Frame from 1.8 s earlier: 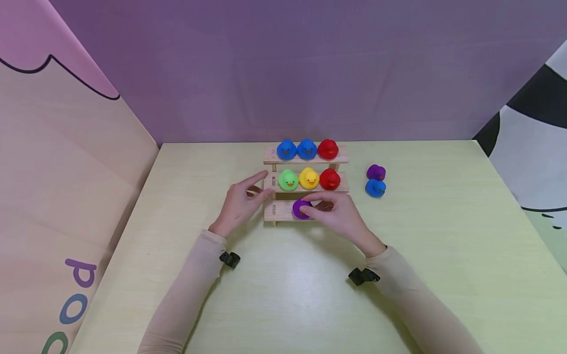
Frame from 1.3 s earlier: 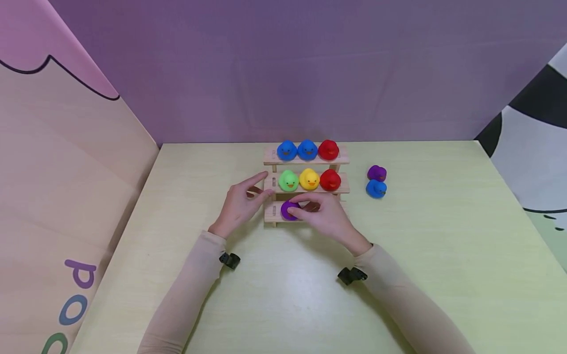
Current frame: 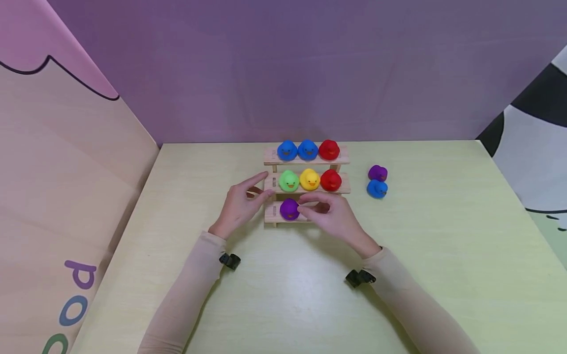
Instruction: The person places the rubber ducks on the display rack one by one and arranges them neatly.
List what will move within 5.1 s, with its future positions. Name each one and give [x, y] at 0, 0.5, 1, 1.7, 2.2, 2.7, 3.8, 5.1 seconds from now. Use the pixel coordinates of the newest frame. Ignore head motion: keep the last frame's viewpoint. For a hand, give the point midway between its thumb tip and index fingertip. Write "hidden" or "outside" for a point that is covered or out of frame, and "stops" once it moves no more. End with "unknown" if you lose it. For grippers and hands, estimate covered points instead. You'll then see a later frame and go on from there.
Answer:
blue rubber duck: [377, 189] [377, 189] [377, 189] [377, 189] [376, 188] [376, 188] [372, 192] [333, 210]
right hand: [309, 204] [329, 202] [352, 195] [388, 181] [388, 185] [387, 185] [384, 188] [345, 207]

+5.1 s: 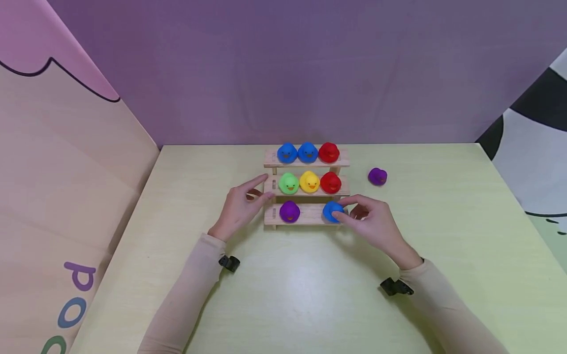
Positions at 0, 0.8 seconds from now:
blue rubber duck: [333, 212] [313, 213]
right hand: [345, 209] [323, 211]

